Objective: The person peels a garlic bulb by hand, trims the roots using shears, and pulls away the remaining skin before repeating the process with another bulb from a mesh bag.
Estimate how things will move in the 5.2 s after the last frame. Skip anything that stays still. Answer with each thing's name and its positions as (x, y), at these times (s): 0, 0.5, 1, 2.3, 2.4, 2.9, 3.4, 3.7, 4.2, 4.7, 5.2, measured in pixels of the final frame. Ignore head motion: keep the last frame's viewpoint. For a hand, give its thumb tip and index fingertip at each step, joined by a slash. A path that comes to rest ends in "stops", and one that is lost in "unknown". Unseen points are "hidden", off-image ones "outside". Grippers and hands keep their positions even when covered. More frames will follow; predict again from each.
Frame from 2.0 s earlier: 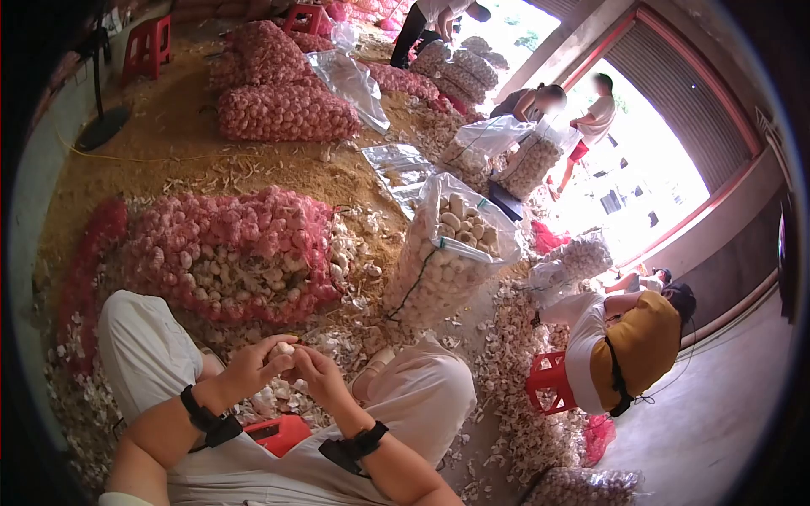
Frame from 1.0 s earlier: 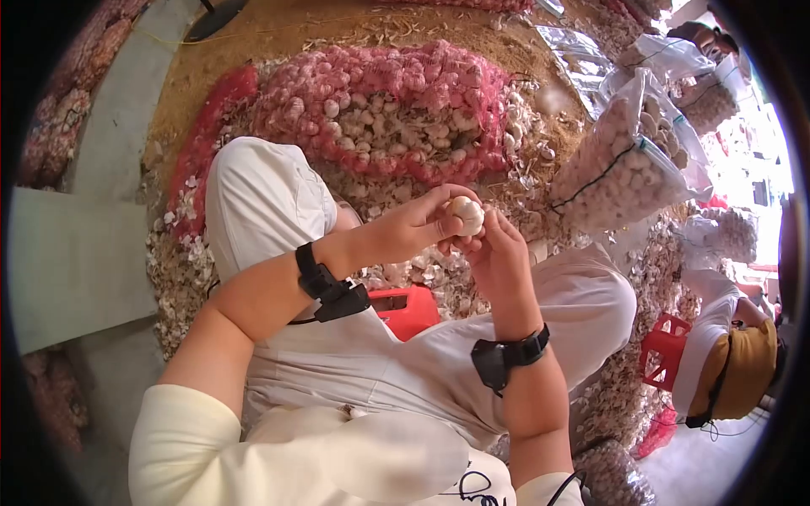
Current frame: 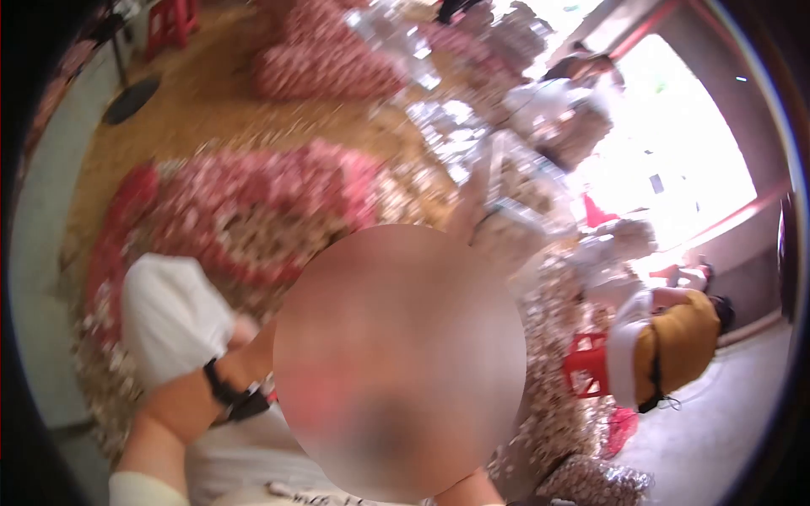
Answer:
small white garlic bulb: (346, 319) (354, 318) (410, 313) (516, 203) hidden hidden hidden hidden hidden hidden hidden
large white garlic bulb: hidden hidden hidden hidden hidden hidden hidden hidden hidden (299, 226) (357, 292)
left hand: (320, 320)/(328, 310) (321, 326)/(323, 300) (316, 327)/(319, 301) (319, 335)/(325, 325) (322, 337)/(327, 327) (314, 298)/(320, 294) (261, 257)/(258, 246) (272, 237)/(269, 218) (269, 230)/(270, 219) (299, 216)/(308, 221) (358, 270)/(376, 280)
right hand: (321, 329)/(328, 293) (354, 312)/(341, 313) (419, 300)/(407, 300) (529, 195)/(520, 194) (537, 190)/(524, 187) (389, 295)/(380, 283) (404, 285)/(394, 274) (413, 288)/(403, 281) (412, 288)/(401, 284) (402, 289)/(393, 280) (383, 285)/(372, 284)

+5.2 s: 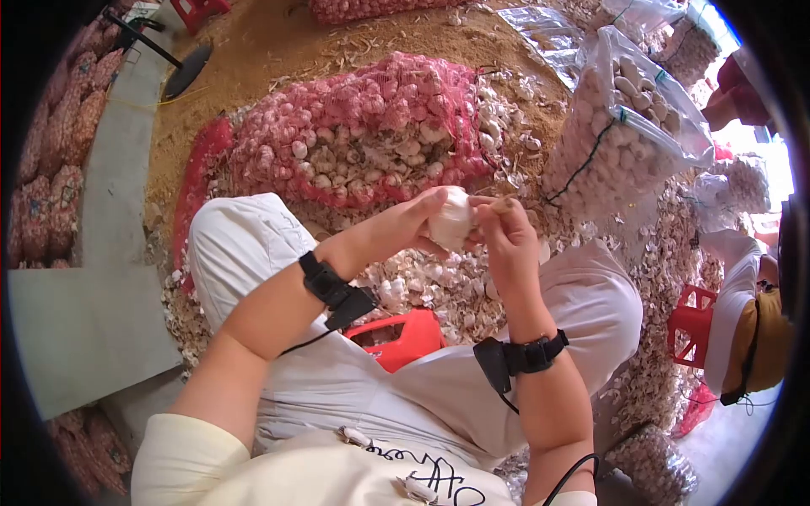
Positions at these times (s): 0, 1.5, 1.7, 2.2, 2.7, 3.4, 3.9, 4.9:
large white garlic bulb: (449, 218) (372, 167) (374, 168) (382, 174) (337, 206) (374, 227) (381, 236) (379, 236)
shears with orange and yellow handles: (443, 228) (443, 228) (448, 233) (475, 213) (457, 282) (437, 267) (436, 275) hidden
left hand: (448, 189)/(476, 201) (359, 153)/(371, 156) (362, 152)/(374, 155) (361, 150)/(388, 152) (306, 211)/(356, 174) (394, 257)/(363, 196) (399, 262)/(364, 203) (341, 215)/(377, 214)
right hand: (484, 207)/(471, 206) (429, 227)/(459, 222) (435, 235)/(458, 225) (454, 212)/(455, 208) (443, 286)/(439, 237) (417, 290)/(410, 260) (417, 279)/(416, 251) (415, 235)/(420, 205)

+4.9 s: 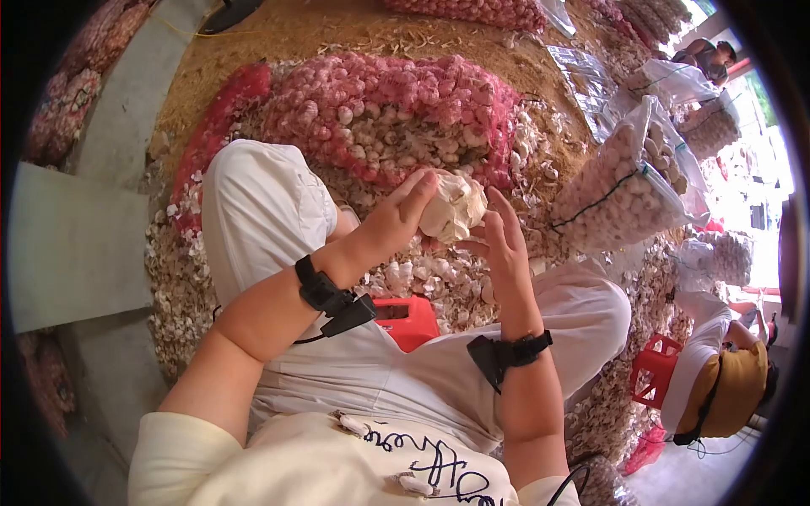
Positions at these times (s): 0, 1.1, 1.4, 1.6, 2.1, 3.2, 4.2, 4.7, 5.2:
large white garlic bulb: (451, 207) (470, 225) (469, 230) (475, 219) (479, 225) (490, 232) (476, 235) (477, 229) (470, 220)
left hand: (427, 179)/(449, 189) (468, 215)/(472, 188) (471, 219)/(471, 195) (476, 229)/(472, 183) (468, 223)/(472, 185) (459, 203)/(465, 185) (463, 213)/(458, 204) (454, 199)/(462, 187) (479, 251)/(465, 195)
right hand: (483, 215)/(483, 193) (494, 215)/(478, 196) (497, 217)/(476, 203) (505, 212)/(491, 195) (507, 218)/(493, 198) (538, 219)/(510, 192) (499, 221)/(493, 209) (509, 223)/(494, 202) (483, 227)/(484, 203)

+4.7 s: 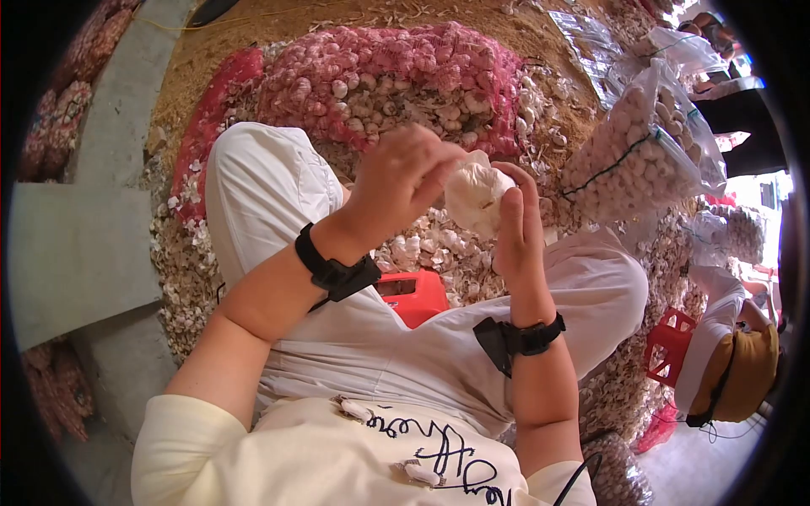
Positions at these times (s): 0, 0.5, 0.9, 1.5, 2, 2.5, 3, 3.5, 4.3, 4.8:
large white garlic bulb: (478, 195) (471, 185) (472, 198) (462, 185) (471, 198) (454, 187) (457, 199) (453, 178) (451, 175) (456, 172)
left hand: (451, 163)/(459, 149) (482, 219)/(465, 160) (481, 222)/(485, 175) (478, 213)/(476, 170) (466, 240)/(468, 165) (464, 232)/(476, 150) (459, 241)/(484, 168) (463, 192)/(464, 157) (442, 147)/(468, 177) (462, 166)/(459, 143)
right hand: (513, 187)/(497, 165) (485, 192)/(486, 167) (512, 185)/(492, 183) (501, 189)/(496, 182) (465, 207)/(486, 163) (511, 191)/(541, 159) (486, 196)/(491, 191) (476, 207)/(483, 189) (502, 187)/(518, 166) (473, 197)/(465, 214)

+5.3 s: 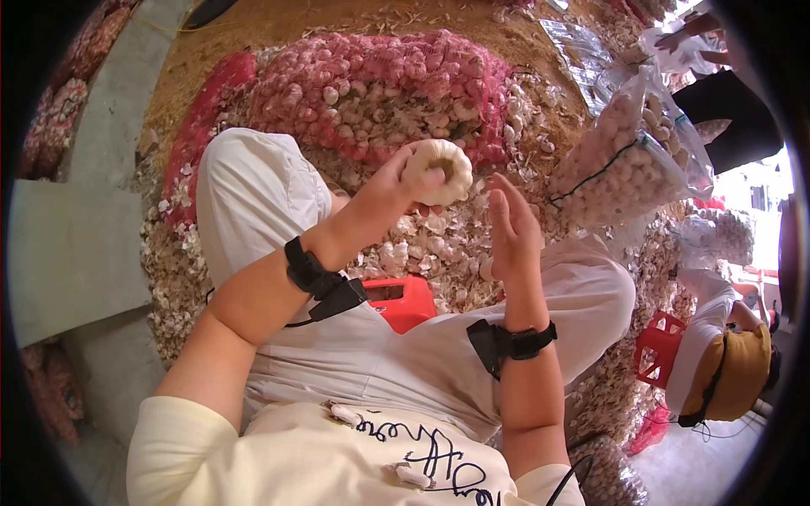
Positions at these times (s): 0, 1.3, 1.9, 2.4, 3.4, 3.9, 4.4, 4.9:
large white garlic bulb: (438, 173) (645, 160) hidden hidden hidden hidden hidden hidden
shears with orange and yellow handles: hidden hidden hidden (417, 191) (507, 185) (533, 193) (542, 190) (544, 178)
left hand: (440, 171)/(448, 155) (442, 217)/(449, 197) (427, 197)/(421, 205) (392, 199)/(385, 199) (505, 213)/(499, 199) (513, 201)/(515, 192) (404, 136)/(408, 136) (398, 146)/(401, 126)
right hand: (496, 192)/(500, 176) (666, 162)/(652, 143) (555, 165)/(546, 153) (552, 180)/(547, 158) (519, 200)/(530, 186) (527, 173)/(523, 174) (539, 172)/(533, 168) (553, 162)/(533, 165)

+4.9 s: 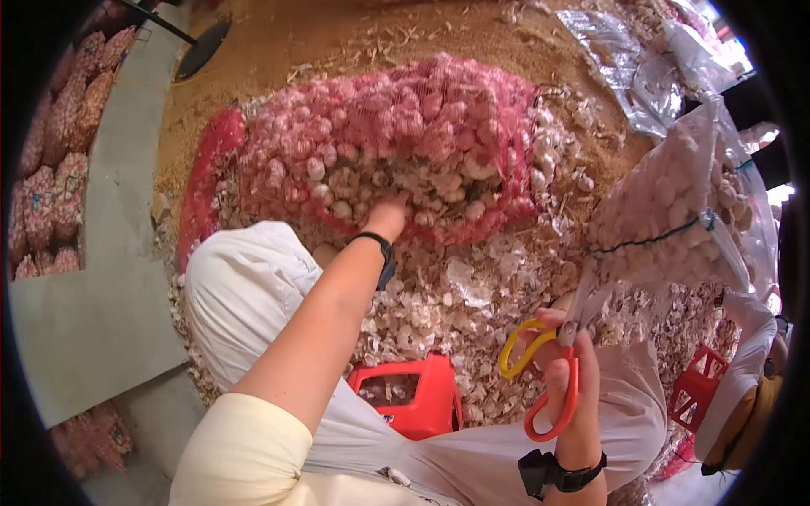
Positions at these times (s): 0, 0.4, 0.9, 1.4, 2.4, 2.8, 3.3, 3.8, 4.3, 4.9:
small pinkish garlic bulb: hidden (387, 182) (422, 429) (369, 355) (386, 352) (375, 365) (415, 380) (421, 384) (405, 399) (408, 395)
shears with orange and yellow handles: (558, 349) (557, 359) (481, 439) (451, 404) (435, 392) (465, 366) (460, 389) (464, 400) (447, 414) (448, 412)
left hand: (404, 217)/(406, 190) (391, 169)/(395, 178) (424, 430)/(452, 421) (331, 317)/(397, 341) (363, 316)/(409, 344) (358, 361)/(406, 351) (426, 418)/(421, 351) (396, 362)/(429, 359) (411, 420)/(426, 363) (404, 416)/(415, 365)
right hand: (564, 367)/(550, 319) (545, 361)/(544, 330) (450, 446)/(472, 405) (433, 403)/(448, 387) (422, 390)/(432, 367) (439, 370)/(449, 350) (429, 389)/(438, 355) (430, 404)/(440, 370) (412, 423)/(427, 379) (411, 419)/(424, 372)

